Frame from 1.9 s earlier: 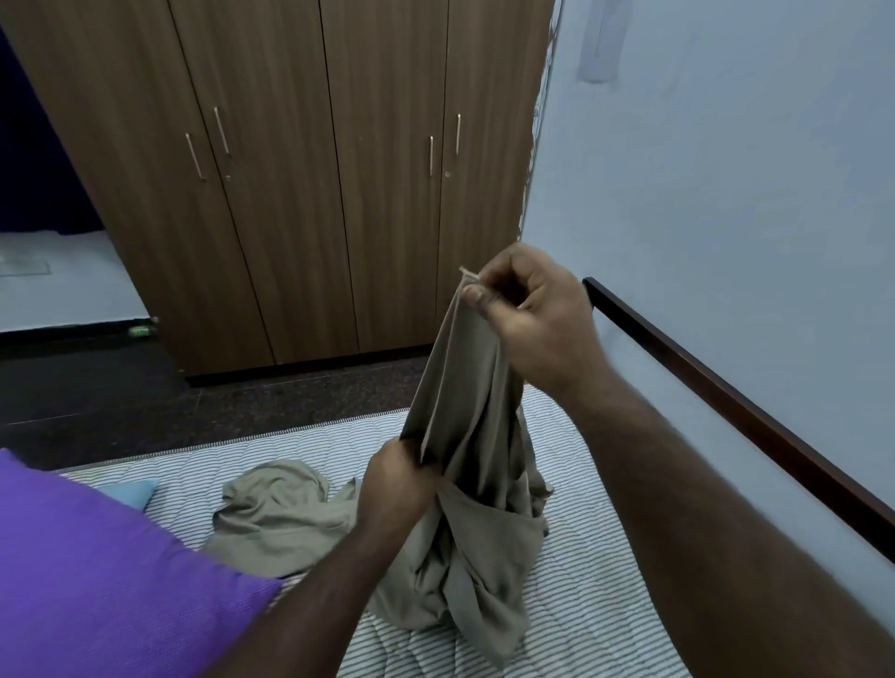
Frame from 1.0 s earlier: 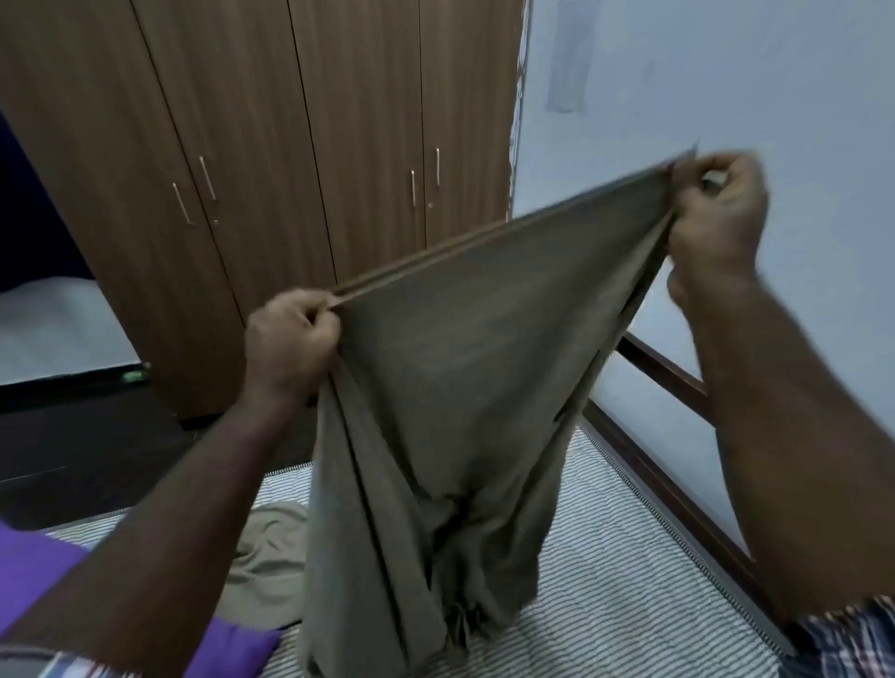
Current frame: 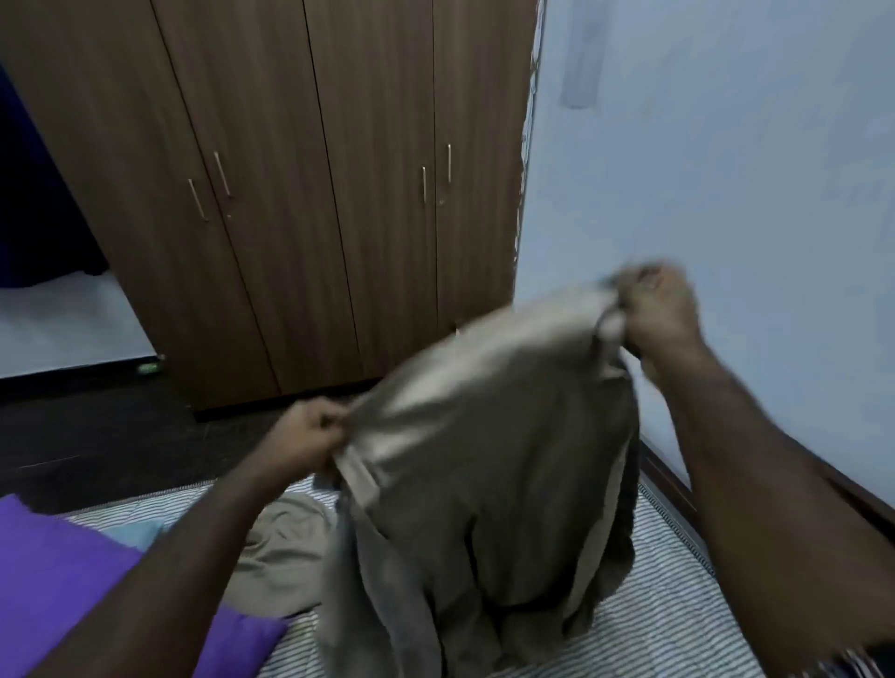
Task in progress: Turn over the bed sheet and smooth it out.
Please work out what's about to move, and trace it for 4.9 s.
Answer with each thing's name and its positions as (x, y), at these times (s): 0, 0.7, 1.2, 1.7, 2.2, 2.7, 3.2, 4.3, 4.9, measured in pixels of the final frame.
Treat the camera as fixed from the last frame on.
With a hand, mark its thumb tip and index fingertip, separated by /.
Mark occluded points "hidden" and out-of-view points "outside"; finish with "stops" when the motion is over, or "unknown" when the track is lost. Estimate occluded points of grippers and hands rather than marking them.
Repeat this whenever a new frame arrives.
khaki bed sheet: (482, 482) (474, 546) (449, 566) (471, 554) (475, 559) (473, 552) (458, 530) (500, 485) (502, 506)
left hand: (348, 435)/(366, 435) (375, 427)/(376, 446) (423, 437)/(425, 434) (420, 482)/(439, 473) (450, 451)/(431, 460) (444, 472)/(429, 471) (387, 426)/(374, 451) (382, 456)/(387, 450) (419, 462)/(405, 461)
right hand: (629, 267)/(624, 280) (552, 350)/(552, 356) (443, 415)/(442, 419) (470, 361)/(467, 371) (443, 366)/(441, 375) (441, 358)/(441, 367) (508, 364)/(510, 370) (603, 247)/(594, 245) (576, 282)/(569, 279)

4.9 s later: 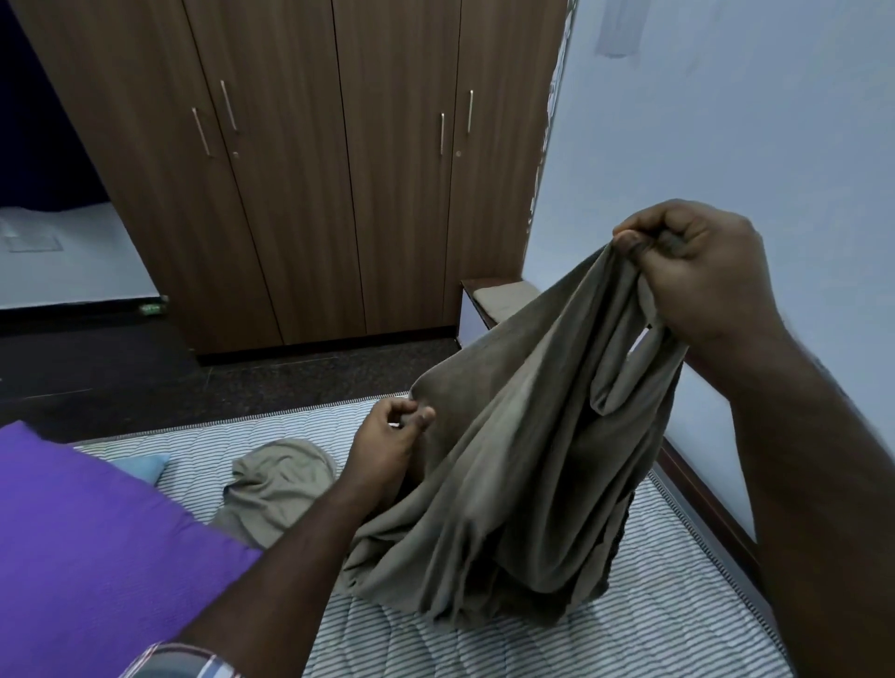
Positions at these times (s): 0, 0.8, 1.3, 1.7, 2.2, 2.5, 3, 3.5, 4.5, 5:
khaki bed sheet: (517, 461) (523, 479) (500, 452) (508, 446) (511, 436) (518, 453) (506, 465) (493, 470) (445, 560) (444, 553)
left hand: (431, 415)/(417, 412) (470, 546)/(476, 524) (495, 484)/(454, 476) (452, 480)/(458, 483) (508, 498)/(476, 504) (457, 483)/(445, 501) (350, 415)/(344, 417) (321, 391)/(329, 396) (419, 452)/(426, 438) (395, 472)/(388, 454)
right hand: (623, 234)/(615, 230) (541, 237)/(539, 240) (468, 205)/(469, 218) (520, 183)/(518, 190) (516, 182)/(517, 192) (561, 192)/(560, 198) (651, 253)/(643, 257) (658, 281)/(650, 286) (423, 467)/(411, 407) (439, 426)/(451, 440)

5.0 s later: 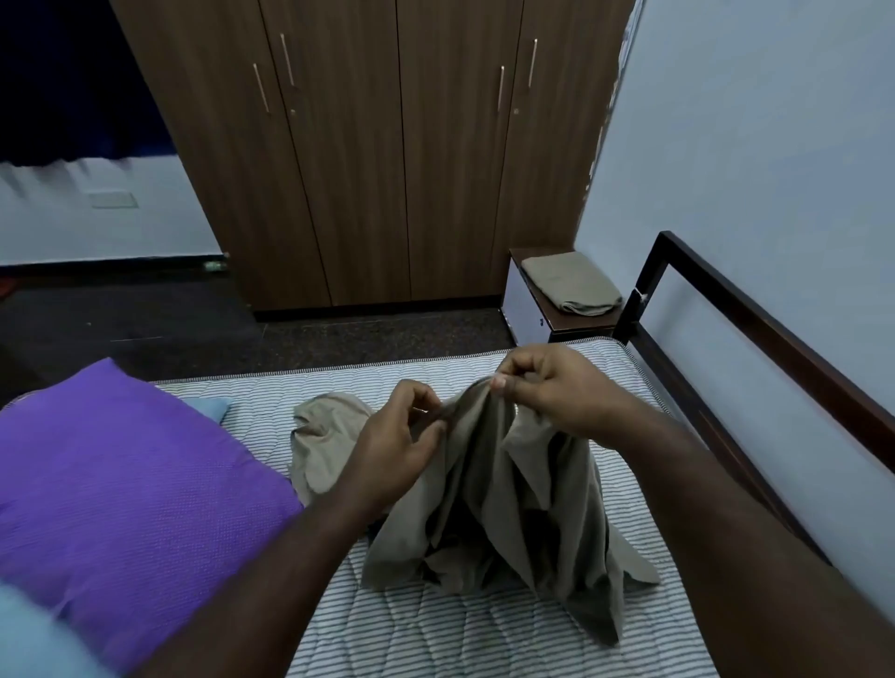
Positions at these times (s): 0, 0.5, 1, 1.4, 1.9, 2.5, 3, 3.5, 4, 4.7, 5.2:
khaki bed sheet: (489, 503) (508, 479) (515, 476) (510, 469) (512, 460) (506, 453) (494, 421) (453, 427) (466, 477) (479, 462) (459, 497)
left hand: (443, 424)/(438, 406) (450, 413)/(457, 404) (461, 415)/(467, 400) (431, 396)/(433, 389) (454, 470)/(452, 458) (386, 420)/(397, 423) (331, 303)/(347, 305) (338, 276)/(344, 269) (489, 329)/(493, 339) (422, 360)/(420, 377) (462, 373)/(462, 373)
right hand: (491, 381)/(503, 396) (535, 329)/(542, 345) (561, 322)/(564, 337) (570, 312)/(573, 331) (539, 287)/(547, 307) (587, 282)/(598, 303) (612, 273)/(620, 291) (648, 238)/(649, 261) (474, 358)/(466, 318) (562, 304)/(576, 318) (455, 382)/(469, 386)

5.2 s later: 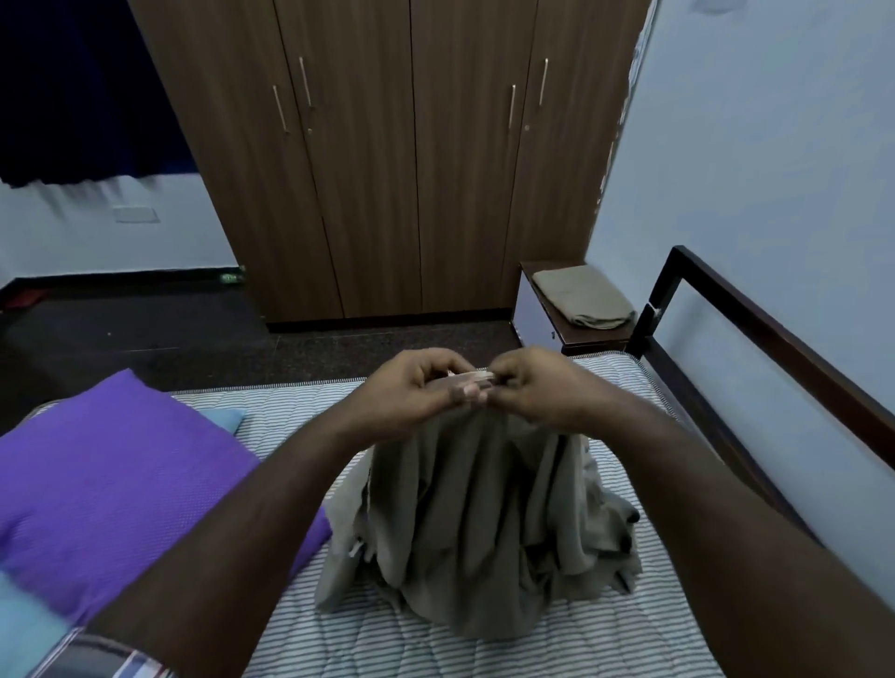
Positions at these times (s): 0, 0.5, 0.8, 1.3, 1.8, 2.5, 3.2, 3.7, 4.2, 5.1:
khaki bed sheet: (475, 517) (491, 484) (489, 481) (485, 497) (452, 537) (446, 540) (445, 537) (453, 541) (461, 526) (478, 510)
left hand: (478, 391)/(479, 391) (351, 456)/(365, 445) (362, 408)/(361, 417) (392, 406)/(373, 413) (391, 409)/(385, 418) (386, 417)/(392, 402) (384, 423)/(399, 413) (404, 418)/(402, 411) (385, 393)/(383, 393) (412, 362)/(417, 365)
right hand: (471, 399)/(485, 404) (545, 328)/(555, 343) (563, 327)/(575, 344) (521, 353)/(516, 339) (403, 424)/(409, 426) (406, 408)/(410, 409) (403, 402)/(404, 402) (407, 401)/(409, 403) (445, 386)/(442, 386) (508, 387)/(502, 391)

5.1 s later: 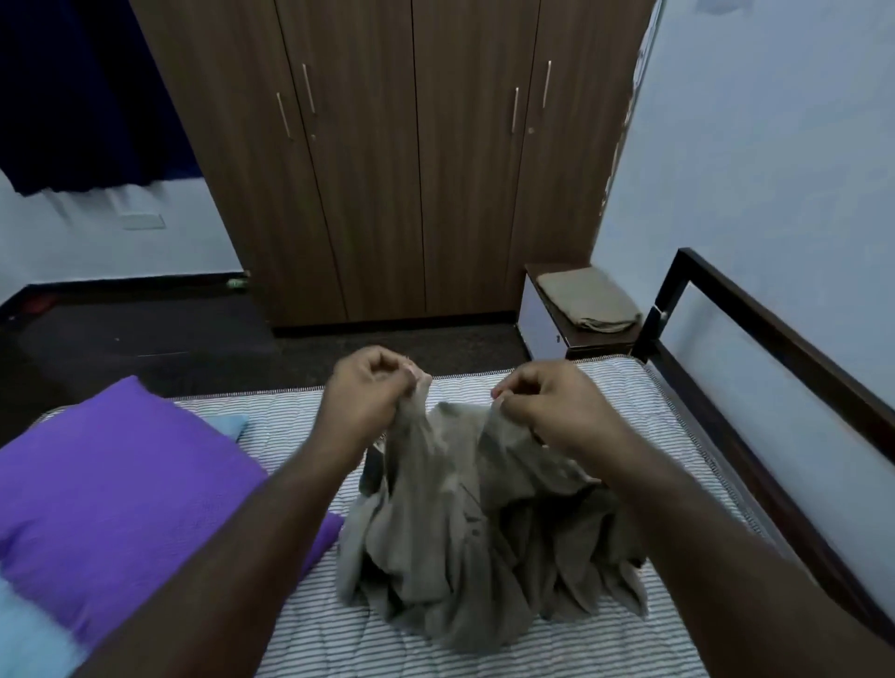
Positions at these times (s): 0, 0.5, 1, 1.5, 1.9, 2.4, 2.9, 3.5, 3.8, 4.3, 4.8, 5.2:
khaki bed sheet: (475, 524) (470, 543) (464, 551) (467, 553) (471, 550) (445, 574) (444, 597) (444, 602) (437, 605) (452, 603) (448, 593) (412, 399)
left hand: (408, 372)/(413, 374) (432, 404)/(432, 402) (422, 411)/(422, 413) (434, 436)/(425, 414) (382, 449)/(383, 436) (298, 527)/(297, 513) (237, 593)/(233, 579) (238, 623)/(242, 601) (239, 625)/(241, 603) (276, 640)/(287, 612) (258, 609)/(262, 588) (249, 191)/(247, 157)
right hand: (506, 397)/(499, 402) (468, 417)/(450, 393) (435, 419)/(426, 411) (425, 416)/(435, 405) (434, 460)/(397, 411) (375, 517)/(332, 485) (353, 536)/(354, 534) (364, 571)/(329, 559) (368, 545)/(361, 545) (352, 581)/(297, 583) (354, 557)/(347, 553) (440, 140)/(423, 129)

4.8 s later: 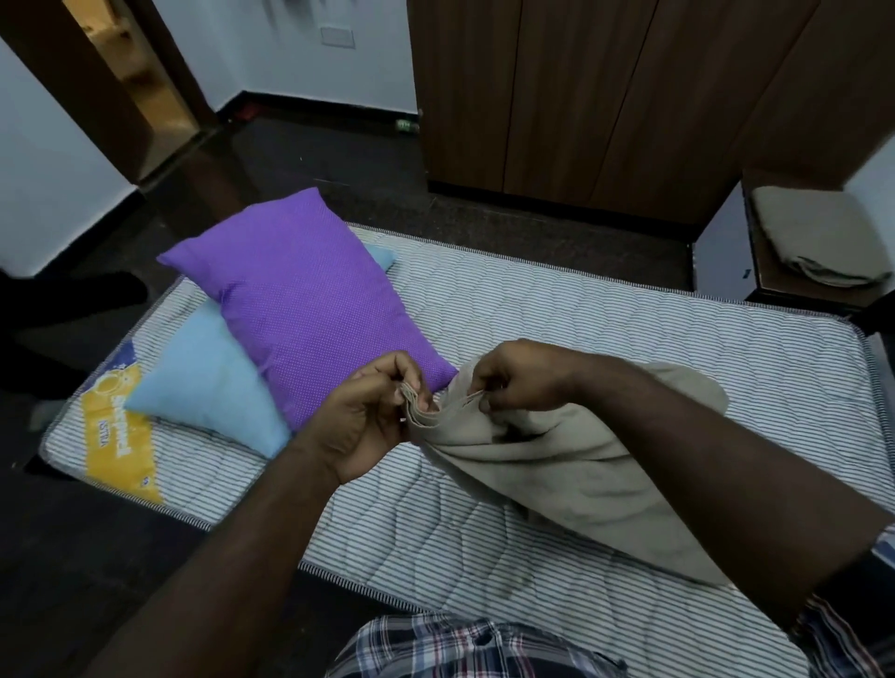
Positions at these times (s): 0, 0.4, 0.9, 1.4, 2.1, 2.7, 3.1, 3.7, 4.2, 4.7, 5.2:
khaki bed sheet: (573, 468) (620, 262) (652, 207) (599, 339) (518, 317) (506, 370) (517, 382) (524, 378) (511, 370) (489, 366) (486, 376)
left hand: (413, 405)/(416, 391) outside outside (550, 51)/(581, 28) (514, 103)/(535, 81) (501, 112)/(526, 125) (564, 253)/(585, 212) (518, 156)/(566, 137) (434, 169)/(475, 151) (426, 172)/(462, 156) (437, 175)/(473, 157)
right hand: (485, 402)/(478, 397) outside outside (635, 217)/(653, 197) (633, 207)/(656, 220) (572, 280)/(575, 287) (598, 237)/(594, 229) (575, 319)/(554, 297) (570, 310)/(579, 260) (584, 296)/(584, 290) (525, 318)/(533, 305)

